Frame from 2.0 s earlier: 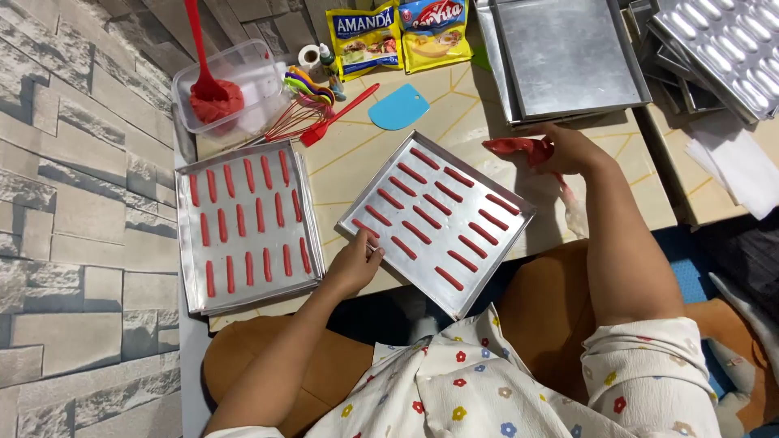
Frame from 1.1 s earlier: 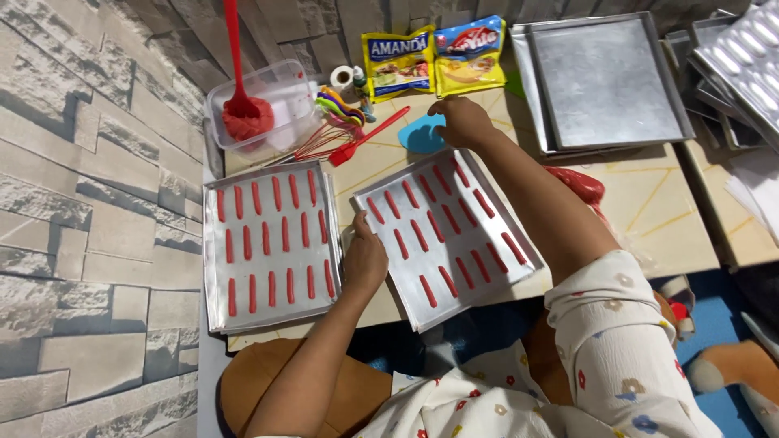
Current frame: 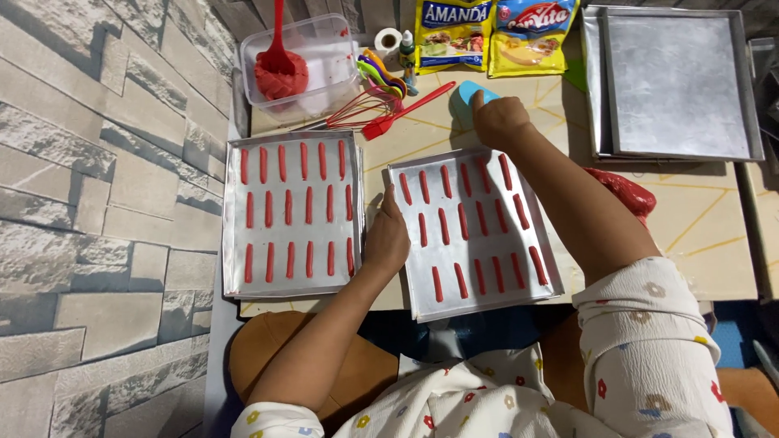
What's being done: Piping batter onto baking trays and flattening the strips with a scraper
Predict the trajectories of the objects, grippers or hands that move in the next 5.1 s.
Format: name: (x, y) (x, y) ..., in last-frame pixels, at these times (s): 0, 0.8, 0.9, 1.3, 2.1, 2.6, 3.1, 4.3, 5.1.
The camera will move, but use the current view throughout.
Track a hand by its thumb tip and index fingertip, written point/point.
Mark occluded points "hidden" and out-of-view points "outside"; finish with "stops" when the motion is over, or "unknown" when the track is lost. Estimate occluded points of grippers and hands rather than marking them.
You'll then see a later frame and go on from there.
blue plastic scraper: (471, 105) (502, 192) (497, 197) (498, 201) (493, 196) (488, 194) (491, 194) (499, 165) (498, 166)
right hand: (486, 126)/(481, 97) (530, 193)/(523, 187) (524, 196)/(517, 191) (525, 198)/(511, 185) (521, 192)/(509, 176) (515, 192)/(504, 178) (521, 191)/(508, 178) (526, 161)/(518, 163) (526, 163)/(519, 164)

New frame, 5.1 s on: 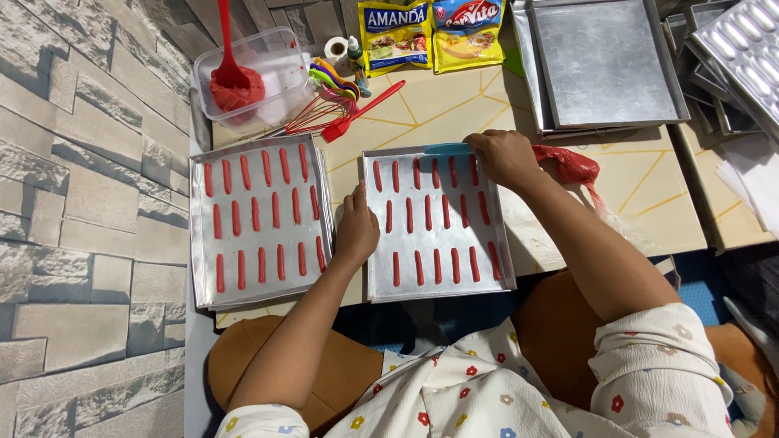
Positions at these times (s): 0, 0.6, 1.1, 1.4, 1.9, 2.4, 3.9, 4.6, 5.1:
metal baking tray with red batter strips: (437, 221) (446, 220) (445, 220) (445, 220) (444, 221) (444, 221) (454, 222) (454, 223) (436, 214)
blue plastic scraper: (449, 150) (416, 176) (403, 192) (401, 188) (397, 190) (397, 190) (406, 160) (411, 142) (468, 163)
left hand: (367, 211)/(361, 184) (373, 210)/(369, 190) (375, 217)/(369, 194) (375, 218)/(369, 195) (373, 215)/(368, 193) (373, 216)/(368, 193) (383, 220)/(378, 197) (383, 220)/(377, 197) (367, 212)/(363, 192)
right hand: (477, 146)/(470, 148) (447, 179)/(440, 172) (429, 187)/(417, 185) (426, 182)/(417, 179) (420, 183)/(414, 183) (422, 182)/(412, 181) (430, 155)/(424, 156) (438, 145)/(432, 145) (498, 165)/(491, 155)

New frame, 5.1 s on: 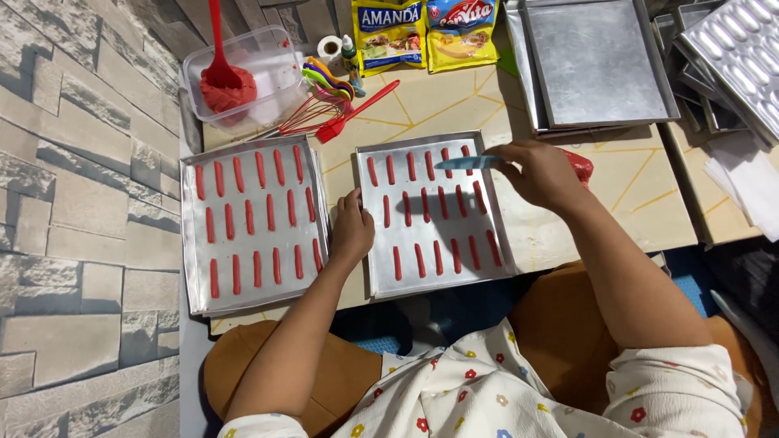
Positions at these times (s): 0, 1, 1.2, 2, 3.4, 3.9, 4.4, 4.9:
blue plastic scraper: (466, 163) (449, 180) (450, 178) (447, 180) (428, 180) (421, 182) (417, 187) (404, 192)
right hand: (496, 165)/(489, 155) (481, 173)/(465, 169) (480, 173)/(468, 170) (478, 175)/(465, 173) (455, 177)/(445, 175) (448, 178)/(436, 175) (444, 182)/(433, 181) (431, 189)/(421, 187)

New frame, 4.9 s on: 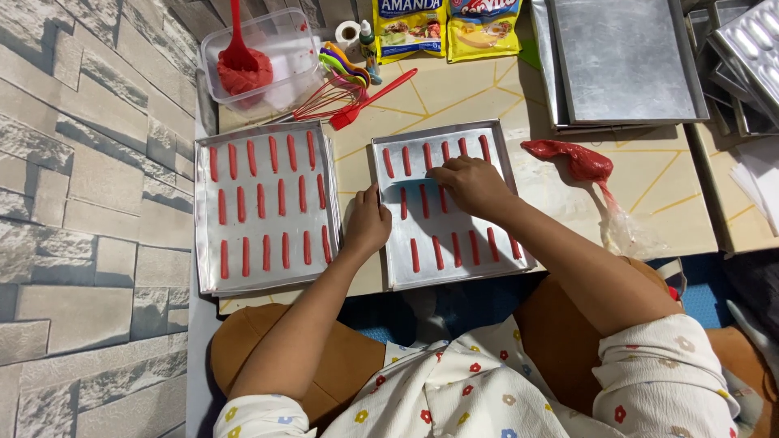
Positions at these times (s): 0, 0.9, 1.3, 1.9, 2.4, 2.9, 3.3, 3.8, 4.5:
metal baking tray with red batter strips: (450, 204) (448, 200) (447, 201) (448, 201) (449, 201) (448, 201) (447, 202) (447, 202) (429, 187)
blue plastic scraper: (416, 183) (421, 207) (417, 208) (421, 204) (458, 206) (459, 202) (466, 203) (471, 195) (459, 201)
left hand: (381, 207)/(375, 187) (380, 205)/(374, 184) (379, 205)/(375, 186) (380, 204)/(374, 185) (380, 205)/(375, 186) (380, 204)/(375, 186) (381, 204)/(375, 186) (379, 205)/(374, 186) (363, 195)/(357, 176)
right hand: (444, 180)/(433, 178) (451, 207)/(438, 202) (443, 205)/(433, 199) (451, 203)/(439, 195) (485, 200)/(476, 193) (486, 198)/(479, 194) (491, 199)/(482, 194) (498, 195)/(486, 183) (486, 197)/(473, 196)

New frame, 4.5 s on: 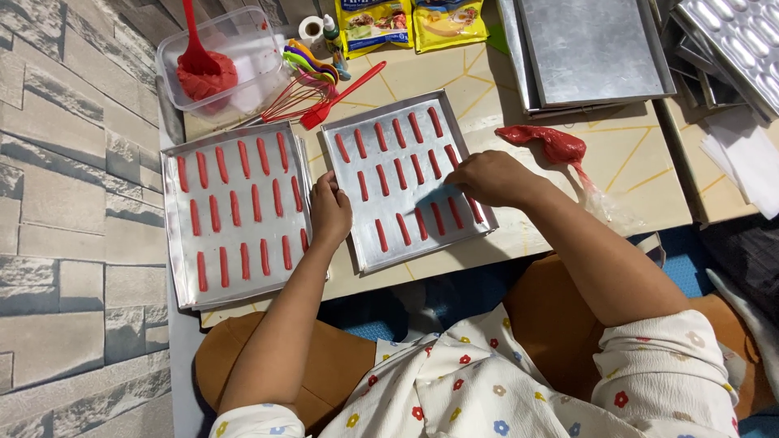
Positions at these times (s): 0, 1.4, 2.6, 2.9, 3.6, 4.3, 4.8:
blue plastic scraper: (436, 193) (419, 205) (384, 218) (381, 213) (392, 245) (433, 222) (433, 232)
right hand: (462, 187)/(449, 187) (449, 202)/(435, 198) (410, 214)/(399, 213) (411, 209)/(401, 207) (414, 240)/(407, 238) (460, 218)/(445, 212) (457, 220)/(443, 221)

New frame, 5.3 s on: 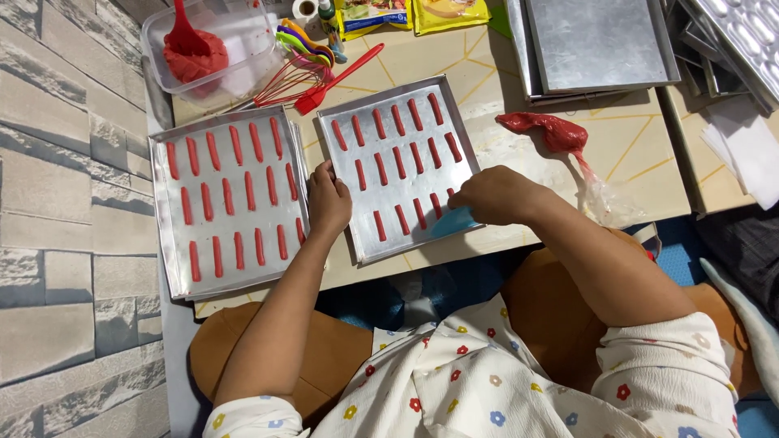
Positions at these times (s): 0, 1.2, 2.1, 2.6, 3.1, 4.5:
metal baking tray with red batter strips: (400, 169) (410, 169) (361, 133) (344, 111) (409, 60) (429, 57)
blue plastic scraper: (454, 221) (479, 97) (473, 90) stops
left hand: (338, 183)/(331, 166) (342, 188)/(330, 168) (295, 173)/(272, 156) (301, 178)/(263, 164) (268, 166)/(244, 142) (180, 175)/(147, 176)
right hand: (478, 206)/(455, 208) (495, 98)/(504, 88) (448, 117)/(450, 119) (439, 135)/(425, 122) (505, 105)/(500, 71) (507, 99)/(502, 69)

